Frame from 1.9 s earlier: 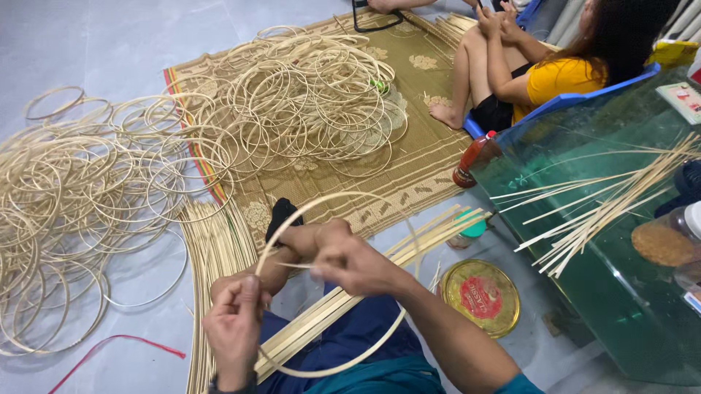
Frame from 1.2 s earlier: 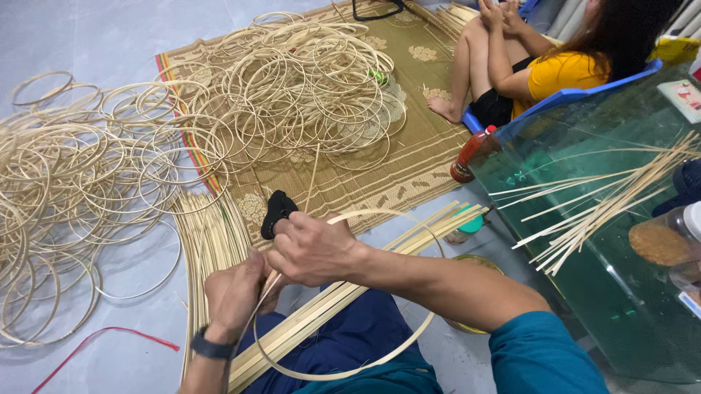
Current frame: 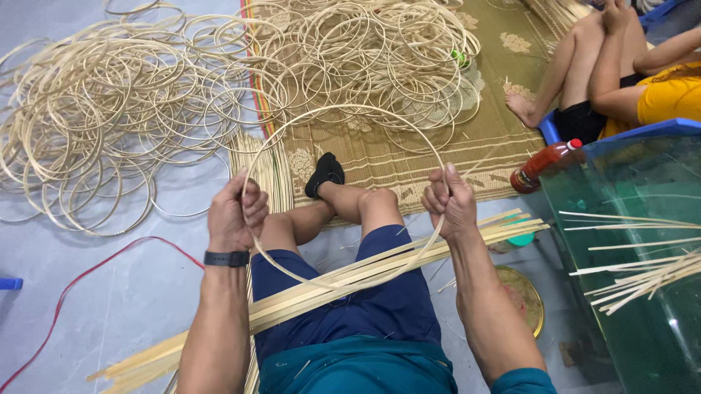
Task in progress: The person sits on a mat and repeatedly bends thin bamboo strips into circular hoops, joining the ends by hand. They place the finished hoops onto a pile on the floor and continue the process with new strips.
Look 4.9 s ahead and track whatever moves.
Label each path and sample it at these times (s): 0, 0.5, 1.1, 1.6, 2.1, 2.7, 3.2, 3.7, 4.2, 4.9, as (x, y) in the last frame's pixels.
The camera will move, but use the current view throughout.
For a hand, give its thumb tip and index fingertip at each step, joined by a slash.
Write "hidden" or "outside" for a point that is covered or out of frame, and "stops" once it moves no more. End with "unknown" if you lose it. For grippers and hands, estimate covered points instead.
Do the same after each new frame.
bamboo hoop: (345, 197) (335, 174) hidden hidden hidden hidden hidden hidden hidden hidden
flat bamboo hoop strip: hidden hidden hidden (368, 231) (367, 242) (331, 246) (308, 232) (315, 228) (328, 228) (331, 225)
thin bamboo binding strip: (473, 167) (499, 165) hidden hidden hidden hidden (342, 217) (352, 204) (456, 142) (451, 262)
left hand: (240, 170)/(248, 189) (219, 176)/(233, 192) (302, 236)/(290, 236) (323, 259)/(324, 253) (202, 274)/(198, 277) (73, 197)/(87, 190) (308, 201)/(302, 214) (318, 202)/(314, 216) stops
right hand: (453, 165)/(432, 176) (456, 163)/(439, 184) (448, 202)/(430, 215) (464, 199)/(450, 207) (612, 196)/(641, 192) (513, 119)/(513, 107) (342, 215)/(310, 210) (352, 205)/(349, 188) (439, 175)/(421, 178) (419, 243)/(415, 235)

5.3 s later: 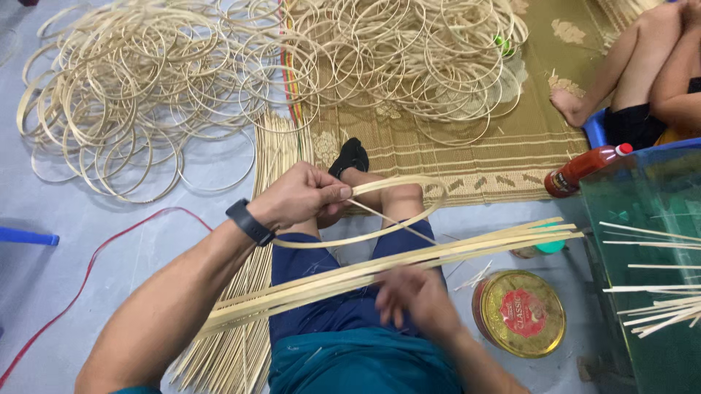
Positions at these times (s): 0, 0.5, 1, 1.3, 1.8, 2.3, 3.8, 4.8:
flat bamboo hoop strip: (356, 211) (382, 180) (378, 189) (384, 196) (382, 199) (385, 203) (410, 215) (376, 194)
thin bamboo binding strip: (411, 230) (364, 222) (358, 228) (360, 230) (370, 224) (353, 258) (372, 232) (363, 237)
left hand: (350, 191)/(345, 208) (342, 211)/(355, 217) (342, 223)/(351, 233) (350, 229)/(359, 237) (359, 234)/(364, 229) (346, 237)/(354, 244) (372, 264)/(378, 265) (354, 248)/(362, 240)
right hand: (383, 277)/(371, 277) (366, 226)/(367, 226) (361, 233)/(361, 236) (361, 227)/(359, 229) (384, 222)/(389, 216) (381, 252)/(387, 265) (365, 212)/(357, 221) (362, 225)/(358, 225)

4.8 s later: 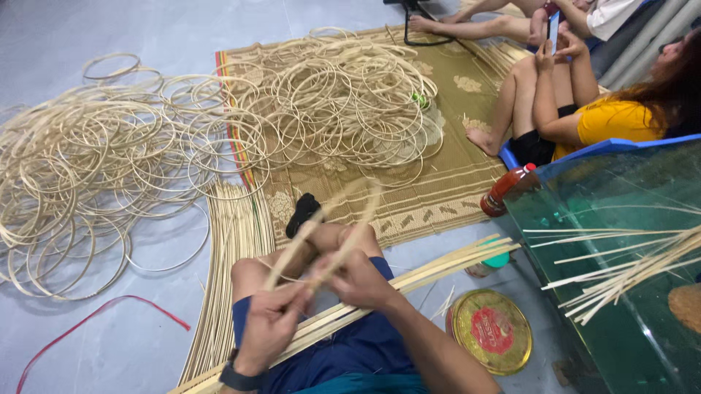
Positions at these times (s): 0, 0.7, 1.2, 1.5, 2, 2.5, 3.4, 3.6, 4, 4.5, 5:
flat bamboo hoop strip: (324, 239) (387, 270) (314, 243) (295, 250) (276, 217) (331, 354) (288, 324) (288, 326) (211, 320) (195, 294) (242, 288)
thin bamboo binding strip: (318, 280) (299, 308) (292, 284) (289, 271) (289, 255) (303, 250) (306, 273) (304, 262) (314, 257) (326, 252) (337, 248)
left hand: (311, 293)/(318, 284) (353, 324)/(362, 324) (315, 288)/(314, 269) (270, 286)/(262, 270) (277, 311)/(272, 304) (299, 295)/(304, 281) (299, 282)/(304, 278) (303, 278)/(310, 276) (302, 273)/(295, 290) (317, 283)/(318, 302) (345, 297)/(348, 310)
right hand: (315, 269)/(311, 271) (324, 290)/(327, 294) (316, 297)/(313, 294) (294, 270)/(279, 276) (268, 293)/(270, 293) (301, 267)/(306, 270) (305, 281)/(310, 280) (308, 278)/(319, 278) (308, 282)/(314, 283) (324, 275)/(315, 278) (333, 257)/(334, 265)

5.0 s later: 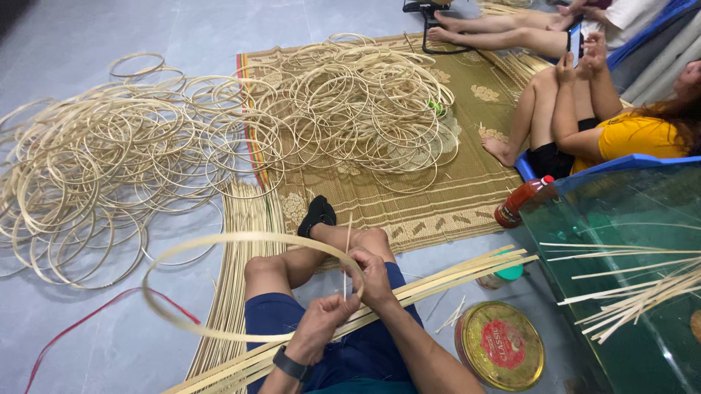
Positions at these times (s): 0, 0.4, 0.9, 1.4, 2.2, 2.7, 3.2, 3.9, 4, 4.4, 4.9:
flat bamboo hoop strip: (253, 287) (317, 215) (380, 227) (436, 227) (399, 310) (391, 318) (374, 297) (365, 270) (347, 239) (339, 243) (331, 228)
thin bamboo binding strip: (347, 252) (360, 229) (315, 187) (338, 195) hidden hidden hidden hidden hidden hidden hidden
left hand: (355, 300)/(356, 314) (322, 266)/(319, 274) (315, 251)/(314, 255) (358, 287)/(350, 284) (316, 260)/(328, 279) (306, 235)/(317, 278) (296, 238)/(300, 271) (267, 252)/(283, 273) (238, 251)/(258, 271) (232, 253)/(253, 274) (225, 250)/(243, 273)
right hand: (343, 260)/(344, 269) (350, 244)/(343, 257) (308, 207)/(311, 214) (334, 165)/(342, 182) (319, 286)/(334, 244) (318, 274)/(336, 252) (355, 219)/(384, 218) (425, 201)/(422, 216) (450, 205)/(425, 212) (441, 226)/(418, 216) (427, 209)/(407, 208)

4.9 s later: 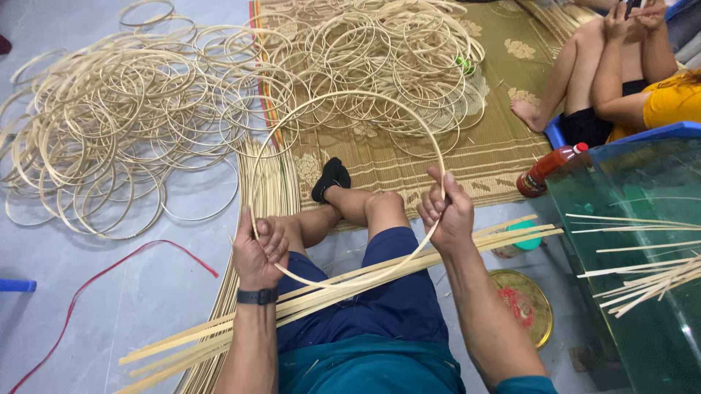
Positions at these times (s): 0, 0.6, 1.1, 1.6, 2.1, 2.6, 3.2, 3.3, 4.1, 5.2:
flat bamboo hoop strip: (348, 189) (342, 182) (337, 205) hidden hidden hidden hidden hidden hidden hidden
flat bamboo hoop strip: hidden hidden hidden (346, 281) (306, 280) (414, 264) (272, 254) (287, 261) (307, 230) (363, 233)
left hand: (241, 207)/(260, 230) (230, 195)/(249, 210) (240, 192)/(260, 197) (345, 280)/(342, 280) (323, 283)/(326, 274) (164, 298)/(157, 300) (105, 215)/(115, 222) (145, 199)/(147, 211) (320, 201)/(314, 215) (319, 235)/(314, 247)
right hand: (452, 173)/(430, 171) (451, 177)/(424, 181) (465, 204)/(445, 202) (439, 220)/(427, 228) (549, 215)/(538, 216) (698, 234)/outside (454, 128)/(461, 102) (391, 159)/(384, 139) (348, 206)/(327, 197) (404, 197)/(393, 190)

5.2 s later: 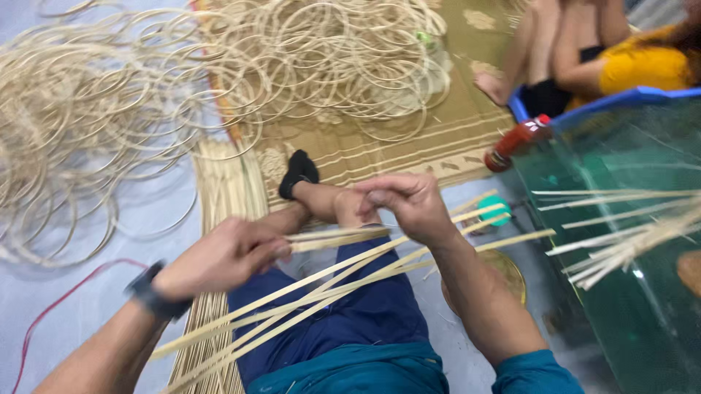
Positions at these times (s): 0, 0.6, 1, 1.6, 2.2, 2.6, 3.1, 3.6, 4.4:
flat bamboo hoop strip: (334, 238) (203, 178) (244, 191) (294, 162) (295, 179) (291, 194) (281, 161) (342, 199) (294, 189)
thin bamboo binding strip: hidden hidden (589, 181) (344, 206) (364, 205) (310, 207) (277, 233) (391, 208) (252, 237)
left hand: (286, 247)/(283, 258) (141, 233)/(158, 242) (196, 225)/(207, 231) (274, 218)/(284, 215) (289, 226)/(297, 225) (294, 223)/(302, 216) (264, 208)/(273, 207) (323, 257)/(333, 255) (297, 232)/(295, 227)
right hand: (375, 194)/(363, 188) (562, 188)/(559, 187) (570, 168)/(565, 162) (304, 206)/(303, 206) (295, 198)/(296, 196) (316, 195)/(315, 187) (304, 263)/(308, 263) (322, 196)/(327, 182) (289, 239)/(286, 236)

